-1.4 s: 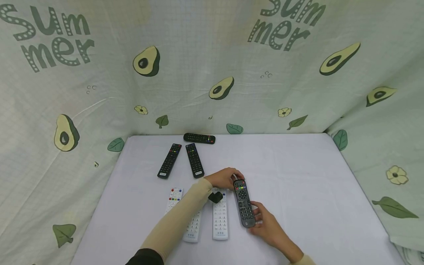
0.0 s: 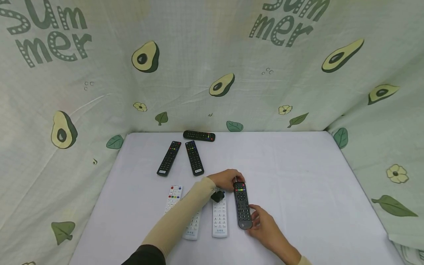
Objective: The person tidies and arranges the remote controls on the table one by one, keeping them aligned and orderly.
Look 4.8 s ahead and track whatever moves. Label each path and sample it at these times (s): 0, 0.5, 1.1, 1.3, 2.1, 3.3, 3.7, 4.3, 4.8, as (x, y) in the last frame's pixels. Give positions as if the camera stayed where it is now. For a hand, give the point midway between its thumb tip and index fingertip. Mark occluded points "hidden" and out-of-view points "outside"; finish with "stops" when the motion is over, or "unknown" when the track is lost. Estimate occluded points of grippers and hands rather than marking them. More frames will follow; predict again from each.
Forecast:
black remote control with white label: (195, 158) (195, 158) (195, 158) (195, 158) (195, 158) (195, 158) (196, 158) (202, 159) (213, 167)
left hand: (241, 189) (239, 187) (219, 167) (208, 161) (187, 148) (188, 148) (189, 149) (192, 149) (203, 154)
right hand: (251, 223) (252, 222) (247, 200) (240, 193) (211, 174) (201, 170) (204, 171) (212, 172) (225, 180)

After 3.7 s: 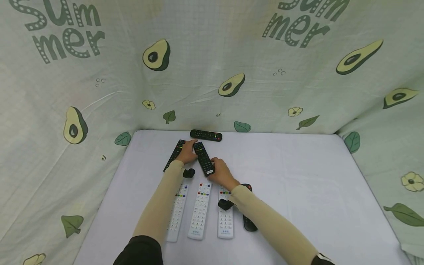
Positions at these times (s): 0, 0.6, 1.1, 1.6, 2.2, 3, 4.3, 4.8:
black remote control with white label: (204, 158) (210, 159) (221, 167) (236, 178) (254, 186) (270, 203) (271, 211) (270, 212)
left hand: (196, 149) (200, 149) (211, 154) (226, 163) (246, 170) (266, 186) (268, 192) (249, 171)
right hand: (211, 171) (219, 172) (233, 181) (247, 195) (265, 206) (277, 223) (279, 230) (280, 207)

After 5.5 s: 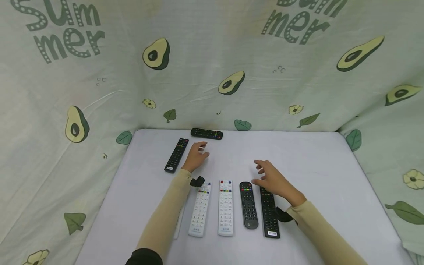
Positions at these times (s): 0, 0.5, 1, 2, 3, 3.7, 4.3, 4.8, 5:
black rounded remote control: (207, 134) (207, 134) (207, 134) (209, 136) (222, 144) (242, 159) (263, 172) (274, 181) (278, 186)
left hand: (209, 149) (197, 139) (195, 137) (197, 136) (209, 146) (230, 165) (251, 180) (266, 191) (271, 196)
right hand: (256, 173) (237, 151) (229, 140) (222, 138) (239, 145) (259, 157) (280, 170) (292, 178) (294, 180)

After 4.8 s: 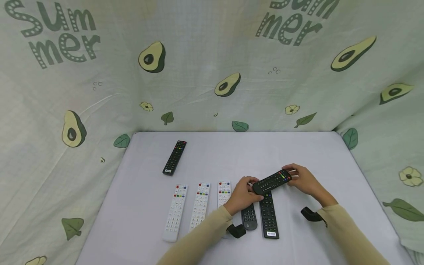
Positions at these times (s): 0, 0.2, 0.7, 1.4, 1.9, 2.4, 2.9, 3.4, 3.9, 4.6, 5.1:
black rounded remote control: (272, 182) (276, 186) (284, 192) (293, 203) (294, 207) (292, 206) (291, 206) (280, 198) stops
left hand: (264, 192) (269, 197) (280, 205) (291, 218) (296, 223) (298, 225) (292, 214) (261, 180) (226, 166) (193, 162) (170, 164)
right hand: (289, 178) (291, 180) (296, 183) (296, 188) (295, 189) (294, 188) (294, 186) (286, 173) (270, 165) (245, 158) (228, 154)

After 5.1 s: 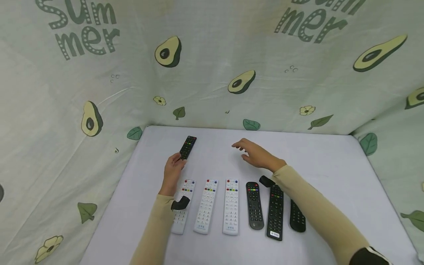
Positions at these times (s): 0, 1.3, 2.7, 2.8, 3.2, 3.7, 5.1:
black remote control with white label and red button: (185, 152) (184, 151) (188, 153) (189, 154) (191, 156) (198, 153) (255, 169)
left hand: (181, 158) (177, 163) (180, 166) (180, 167) (182, 170) (190, 166) (247, 184)
right hand: (239, 152) (213, 147) (201, 142) (201, 142) (203, 144) (212, 142) (270, 159)

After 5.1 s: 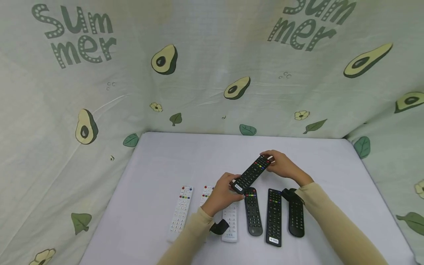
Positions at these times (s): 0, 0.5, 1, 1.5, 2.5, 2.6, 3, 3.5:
black remote control with white label and red button: (252, 174) (269, 184) (287, 195) (301, 205) (318, 214) (320, 215) (321, 217) (322, 219)
left hand: (245, 189) (263, 199) (285, 211) (302, 220) (320, 230) (321, 231) (322, 237) (324, 239)
right hand: (266, 163) (284, 173) (299, 181) (310, 188) (319, 195) stops

